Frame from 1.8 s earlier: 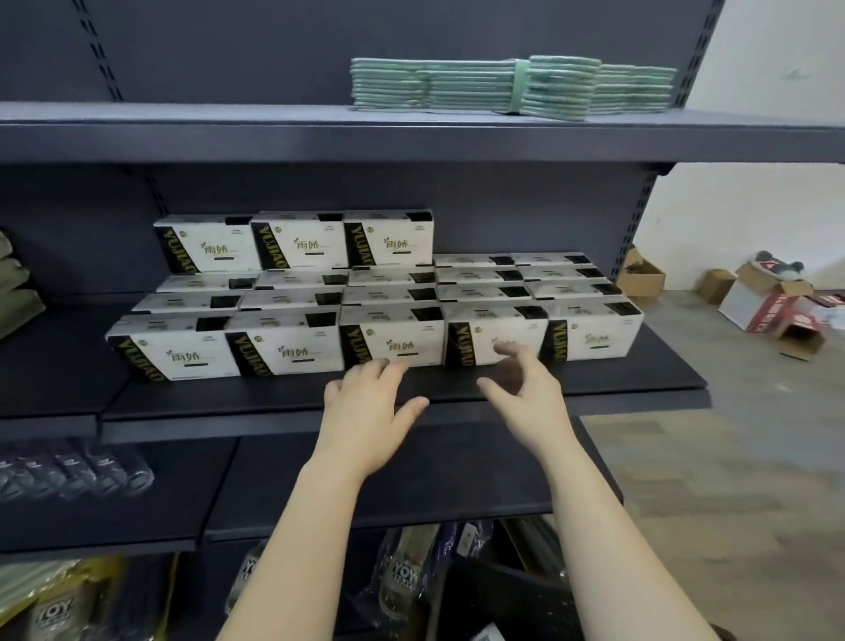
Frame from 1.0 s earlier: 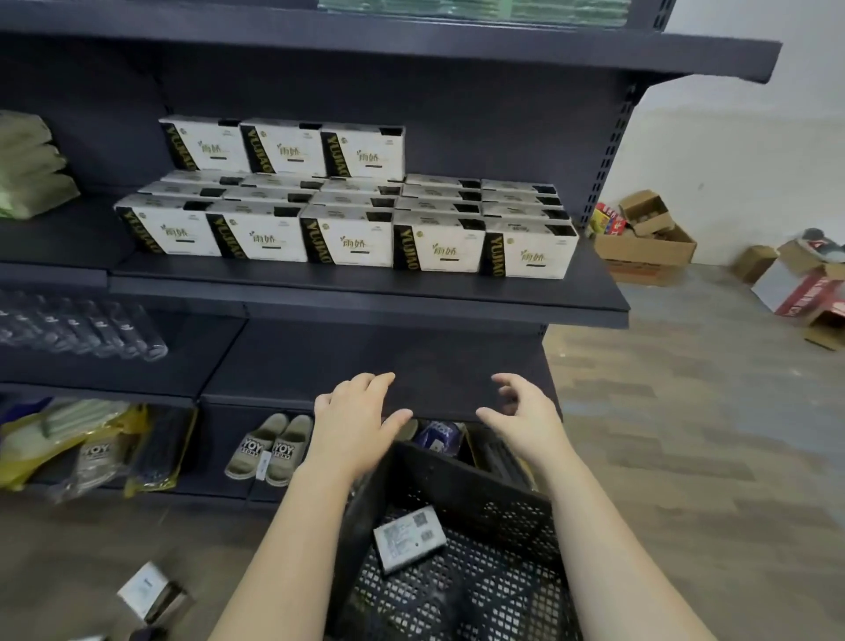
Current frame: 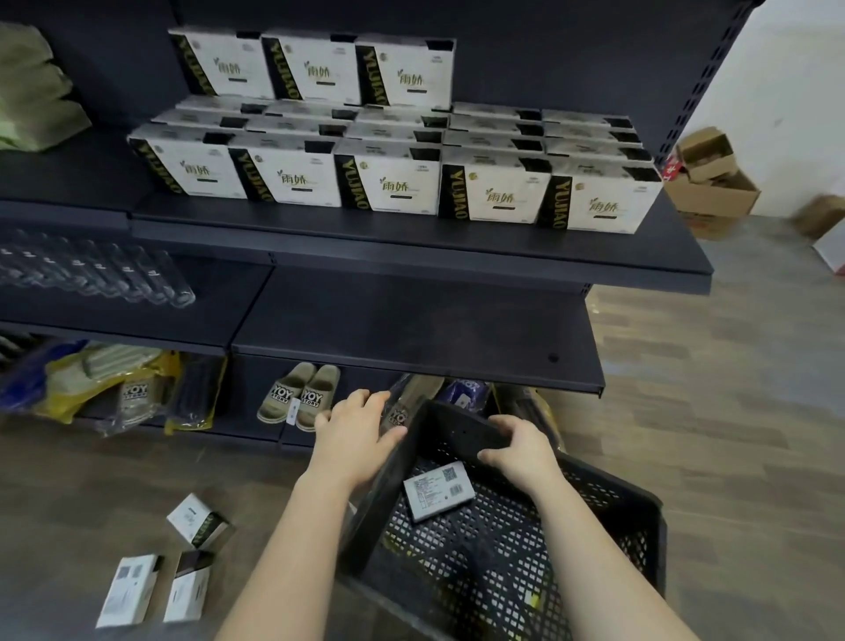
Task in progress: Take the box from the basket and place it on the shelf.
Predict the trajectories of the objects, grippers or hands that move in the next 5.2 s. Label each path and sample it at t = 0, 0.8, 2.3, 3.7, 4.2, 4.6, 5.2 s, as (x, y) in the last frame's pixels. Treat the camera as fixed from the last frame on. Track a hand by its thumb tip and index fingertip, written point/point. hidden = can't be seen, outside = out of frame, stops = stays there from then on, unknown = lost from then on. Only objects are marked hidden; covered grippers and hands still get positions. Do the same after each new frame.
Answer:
white and black tissue box: (438, 490) (438, 490) (434, 495) (492, 332) (507, 336) (521, 366) (539, 373)
left hand: (402, 420)/(386, 383) (442, 484)/(417, 446) (429, 505)/(420, 467) (462, 369)/(446, 297) (472, 403)/(458, 299) (483, 412)/(472, 345) (511, 373)/(465, 303)
right hand: (479, 456)/(491, 417) (511, 490)/(511, 441) (458, 515)/(453, 468) (533, 372)/(533, 295) (538, 390)/(548, 292) (555, 422)/(565, 333) (575, 375)/(579, 331)

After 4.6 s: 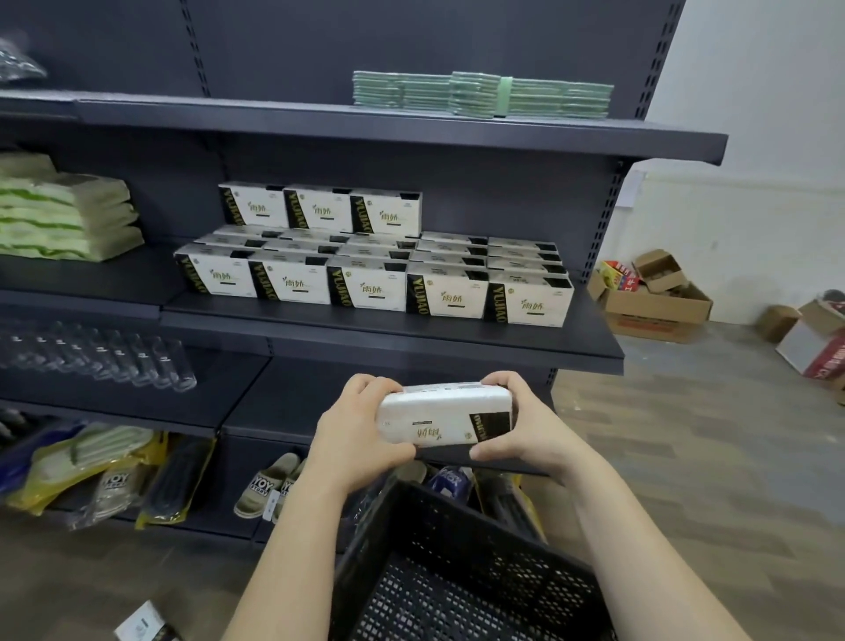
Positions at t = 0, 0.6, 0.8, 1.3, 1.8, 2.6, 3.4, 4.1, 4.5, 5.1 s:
white and black tissue box: (445, 414) (458, 419) (462, 418) (481, 421) (473, 404) (408, 267) (448, 227) (456, 217) (456, 217) (443, 216)
left hand: (413, 447)/(407, 396) (430, 413)/(402, 365) (436, 408)/(399, 356) (457, 430)/(428, 389) (457, 419)/(429, 372) (403, 284)/(389, 233) (394, 237)/(385, 215) (393, 241)/(388, 224) (387, 241)/(382, 229) (351, 261)/(349, 240)
right hand: (472, 458)/(479, 389) (484, 419)/(489, 388) (489, 408)/(494, 387) (499, 429)/(497, 366) (486, 422)/(486, 361) (417, 286)/(436, 244) (442, 245)/(464, 207) (449, 231)/(462, 201) (445, 229)/(463, 199) (407, 241)/(426, 231)

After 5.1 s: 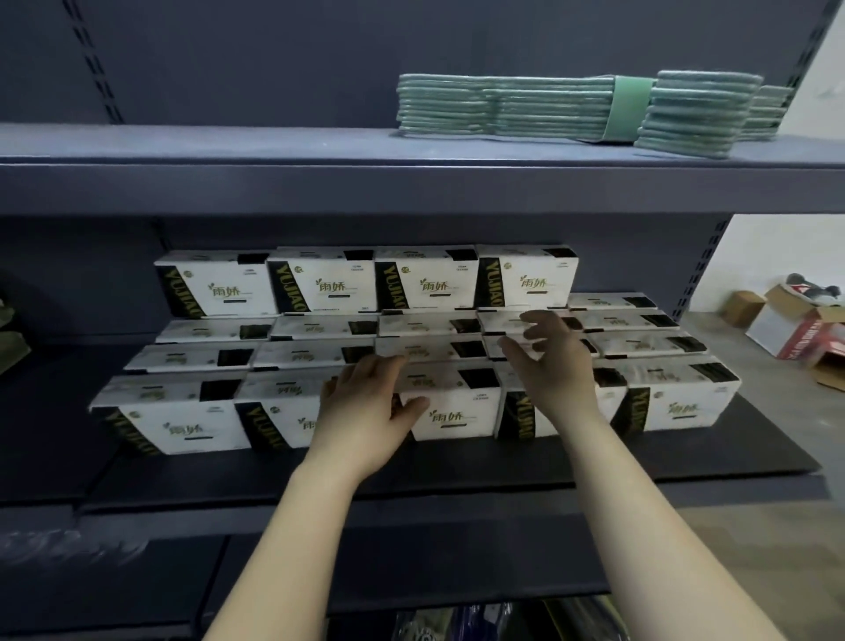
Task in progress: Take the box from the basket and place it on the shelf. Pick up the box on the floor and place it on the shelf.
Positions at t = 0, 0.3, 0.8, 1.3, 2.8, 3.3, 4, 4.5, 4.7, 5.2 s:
left hand: (426, 392)/(407, 349) (418, 461)/(396, 409) outside/(305, 639) outside outside outside outside outside outside outside
right hand: (501, 340)/(522, 319) (501, 422)/(516, 397) outside/(492, 586) outside outside outside outside outside outside outside

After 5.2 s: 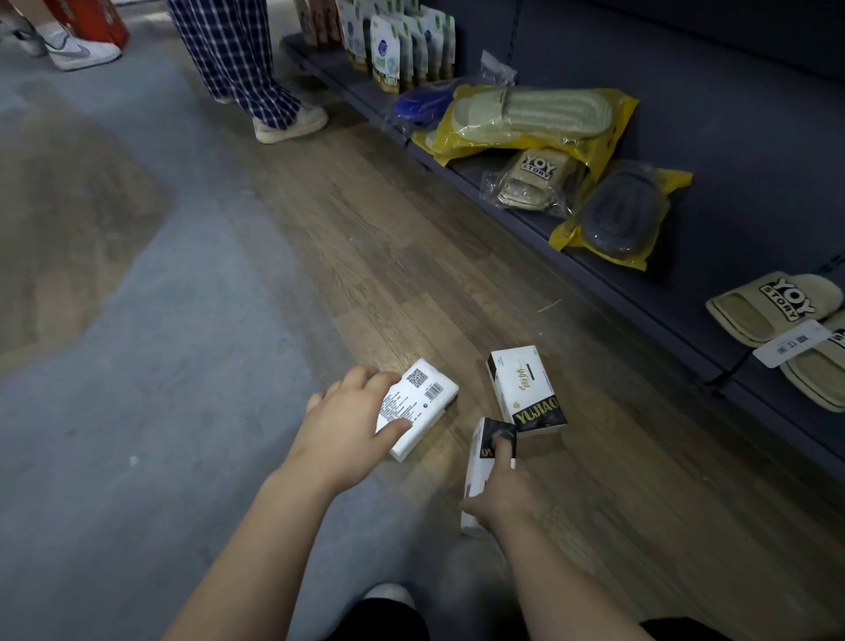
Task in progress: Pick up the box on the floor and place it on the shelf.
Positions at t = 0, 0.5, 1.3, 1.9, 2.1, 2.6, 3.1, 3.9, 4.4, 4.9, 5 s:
white and black tissue box: (488, 473) (496, 407) hidden hidden hidden hidden hidden hidden hidden hidden hidden
left hand: (410, 412)/(400, 367) (419, 385)/(409, 336) unknown
right hand: (461, 502)/(498, 438) (484, 427)/(520, 395) unknown

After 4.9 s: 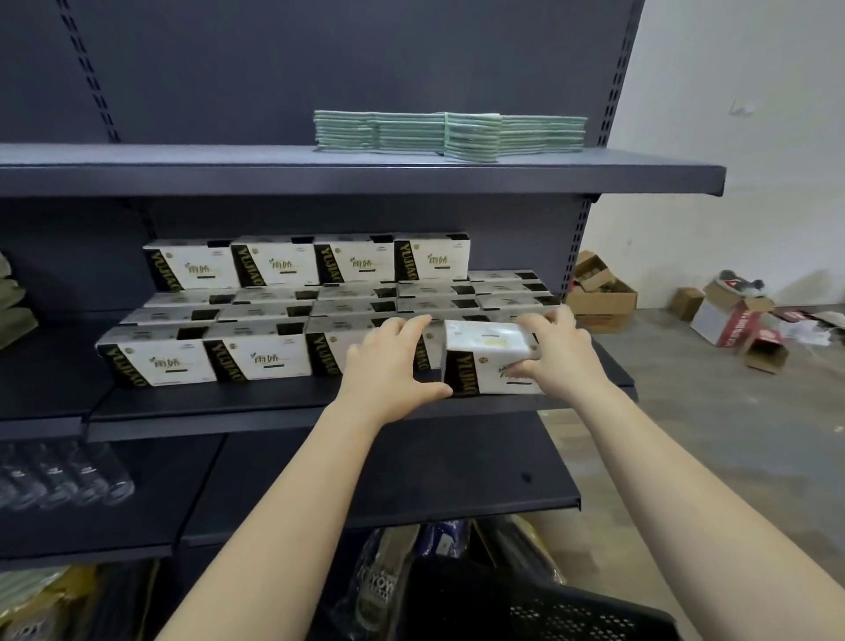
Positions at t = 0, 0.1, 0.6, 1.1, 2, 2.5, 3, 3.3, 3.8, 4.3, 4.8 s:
white and black tissue box: (491, 357) (502, 342) (517, 288) (512, 272) (513, 260) (505, 256) (505, 254) (507, 254) (507, 254) (507, 254) hidden
left hand: (452, 382)/(427, 307) (455, 372)/(430, 301) (462, 327)/(443, 273) (456, 314)/(437, 265) (449, 303)/(434, 260) (440, 302)/(425, 261) (438, 302)/(423, 264) (437, 305)/(424, 266) (408, 346)/(387, 297) (286, 461)/(249, 400) (14, 590)/outside
right hand: (505, 368)/(516, 320) (511, 353)/(523, 306) (530, 294)/(539, 262) (501, 293)/(515, 257) (506, 277)/(514, 247) (503, 269)/(507, 239) (496, 270)/(511, 234) (485, 279)/(504, 253) (458, 319)/(471, 295) (344, 423)/(351, 388) (119, 532)/(131, 482)

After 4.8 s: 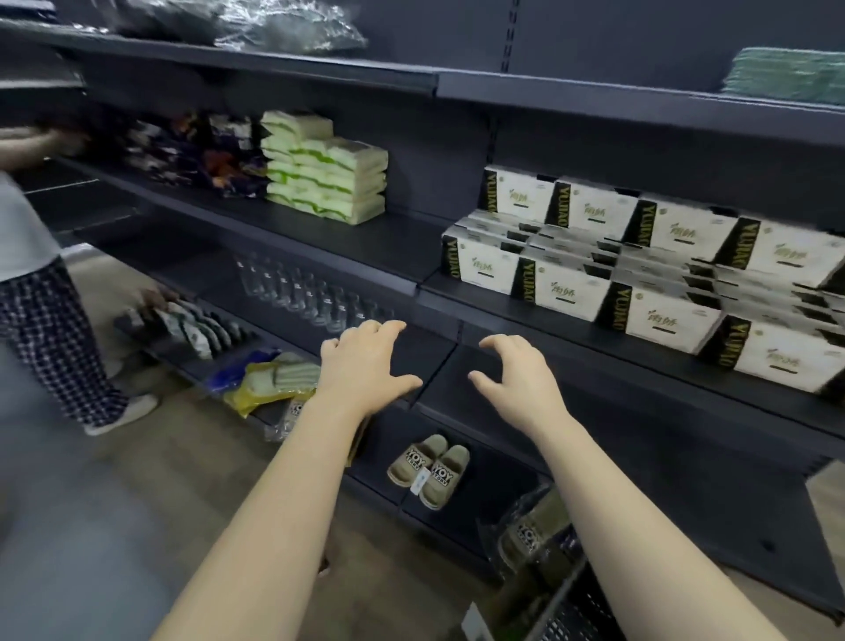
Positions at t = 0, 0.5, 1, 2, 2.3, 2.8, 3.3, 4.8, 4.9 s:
white and black tissue box: hidden (308, 556) (308, 556) (308, 556) (308, 556) (308, 556) (307, 557) (290, 480) (285, 460)
left hand: (422, 372)/(403, 314) (225, 354)/(215, 305) (180, 402)/(171, 360) (221, 565)/(210, 530) (235, 565)/(226, 532) (243, 563)/(236, 532) (244, 564)/(237, 533) (251, 507)/(247, 475) (246, 488)/(241, 456)
right hand: (472, 370)/(481, 340) (273, 354)/(289, 328) (210, 401)/(232, 371) (271, 555)/(286, 528) (281, 559)/(298, 534) (286, 568)/(305, 544) (291, 585)/(314, 558) (280, 507)/(299, 482) (274, 487)/(294, 461)

